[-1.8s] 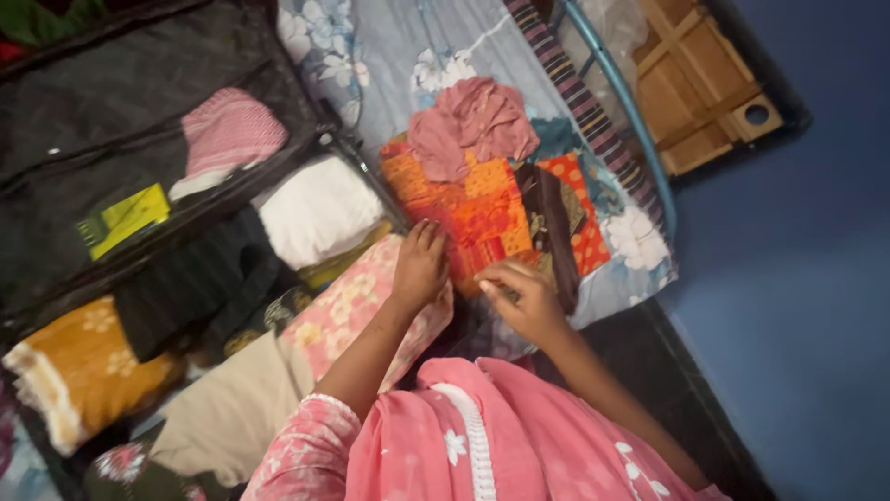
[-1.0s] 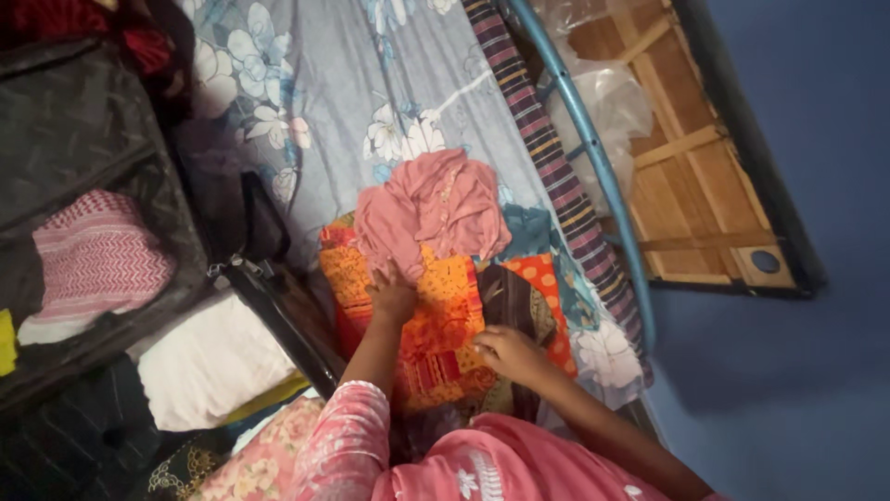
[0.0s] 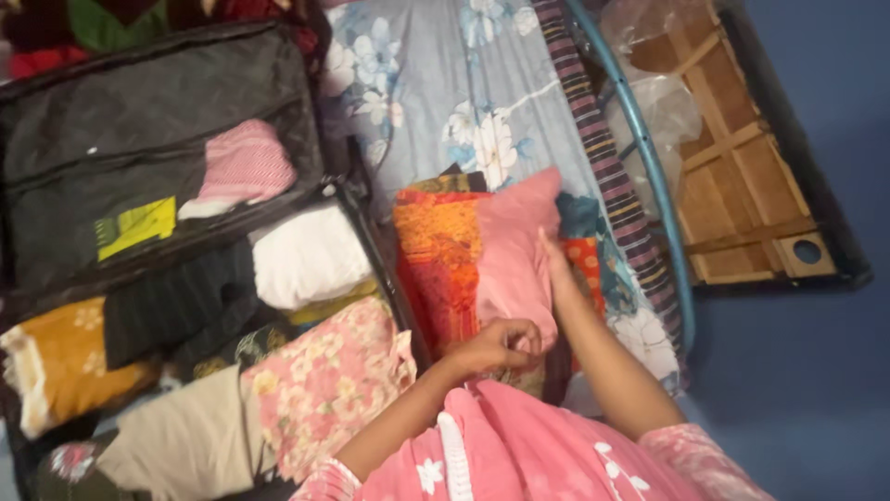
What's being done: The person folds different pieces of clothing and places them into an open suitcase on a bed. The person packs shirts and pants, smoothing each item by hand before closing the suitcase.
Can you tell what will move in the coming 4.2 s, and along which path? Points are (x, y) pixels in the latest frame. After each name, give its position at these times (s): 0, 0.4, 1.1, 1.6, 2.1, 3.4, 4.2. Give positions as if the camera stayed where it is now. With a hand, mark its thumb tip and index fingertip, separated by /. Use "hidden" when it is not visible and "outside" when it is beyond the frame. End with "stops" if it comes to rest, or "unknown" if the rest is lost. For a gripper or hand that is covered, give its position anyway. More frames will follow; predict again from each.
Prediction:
plain pink garment: (517, 250) (505, 263) (504, 311) (508, 326) (551, 303) (541, 367) (501, 354)
left hand: (525, 356)/(531, 348) (430, 272)/(454, 278) (446, 298)/(431, 284) (421, 286)/(429, 266) (426, 276)/(406, 234) (601, 327)/(570, 297) (494, 353)/(512, 287)
right hand: (534, 234)/(521, 230) (541, 258)/(528, 229) (605, 312)/(614, 286) (651, 319)/(662, 293) (745, 318)/(764, 306) (587, 376)/(609, 261) (513, 344)/(509, 317)

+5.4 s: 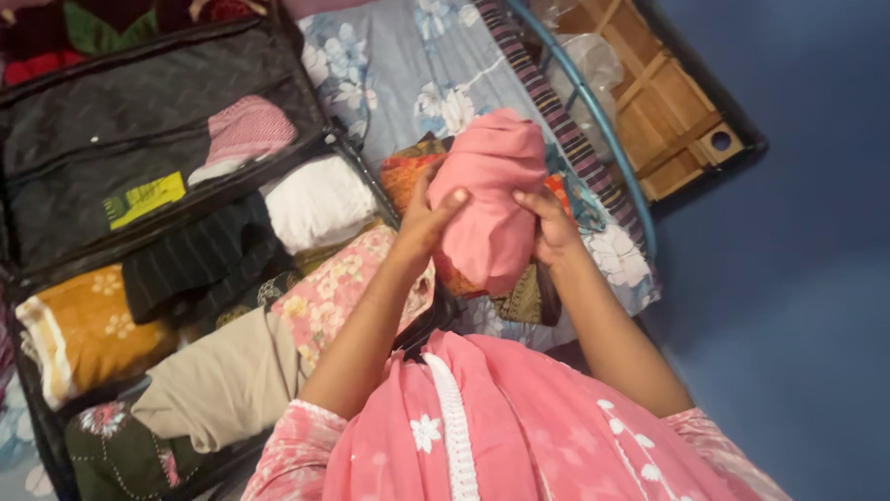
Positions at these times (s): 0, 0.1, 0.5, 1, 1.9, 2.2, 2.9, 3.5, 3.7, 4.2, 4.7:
plain pink garment: (489, 199) (471, 206) (377, 249) (255, 336) (265, 352) (268, 356) (263, 346) (265, 320) stops
orange patchwork-print cloth: (407, 178) (407, 178) (407, 178) (407, 178) (407, 178) (407, 178) (407, 178) (407, 178) (407, 178) (407, 178) (508, 119)
left hand: (459, 190)/(455, 165) (441, 197)/(454, 179) (356, 248)/(362, 231) (242, 341)/(238, 324) (284, 384)/(250, 333) (285, 379)/(255, 335) (289, 378)/(247, 338) (415, 259)/(416, 245) (471, 244)/(472, 232) (511, 222)/(523, 211) (522, 235)/(521, 228)
right hand: (513, 197)/(509, 170) (497, 200)/(492, 174) (442, 230)/(435, 216) (316, 309)/(296, 290) (303, 381)/(259, 330) (304, 383)/(262, 334) (323, 363)/(302, 346) (472, 258)/(469, 254) (510, 243)/(508, 240) (553, 245)/(551, 241) (556, 266)/(553, 262)

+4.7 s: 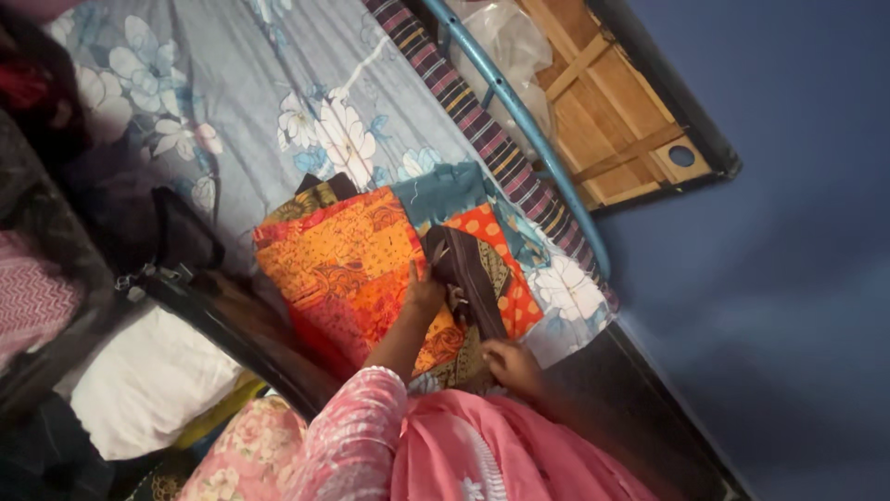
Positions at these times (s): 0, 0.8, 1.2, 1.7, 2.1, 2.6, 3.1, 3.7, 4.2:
orange patchwork-print cloth: (355, 278) (360, 333) (375, 372) (417, 389) (442, 404) (441, 292) (417, 345) (411, 308) (429, 286)
left hand: (443, 289)/(441, 275) (387, 344)/(399, 328) (334, 369)/(319, 346) (219, 365)/(237, 342) (202, 371)/(235, 347) (189, 223)/(220, 195) (304, 417)/(332, 401) (340, 354)/(340, 338) (374, 309)/(380, 286)
right hand: (487, 356)/(483, 346) (426, 348)/(420, 311) (445, 358)/(408, 327) (606, 362)/(579, 328) (695, 348)/(666, 309) (737, 241)/(724, 185) (568, 404)/(549, 382) (538, 358)/(526, 341) (525, 330)/(525, 316)

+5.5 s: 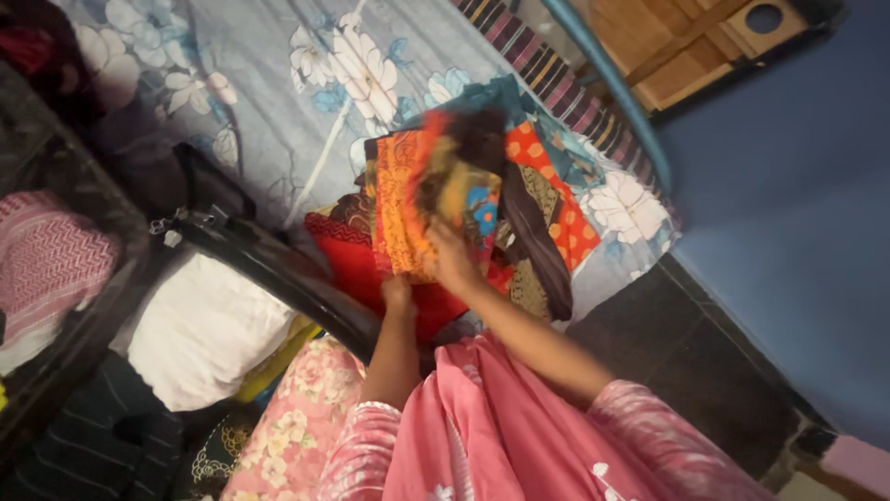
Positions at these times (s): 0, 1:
orange patchwork-print cloth: (438, 202) (443, 236)
left hand: (401, 264)/(403, 258) (438, 284)/(397, 280)
right hand: (427, 255)/(429, 232) (497, 269)/(499, 263)

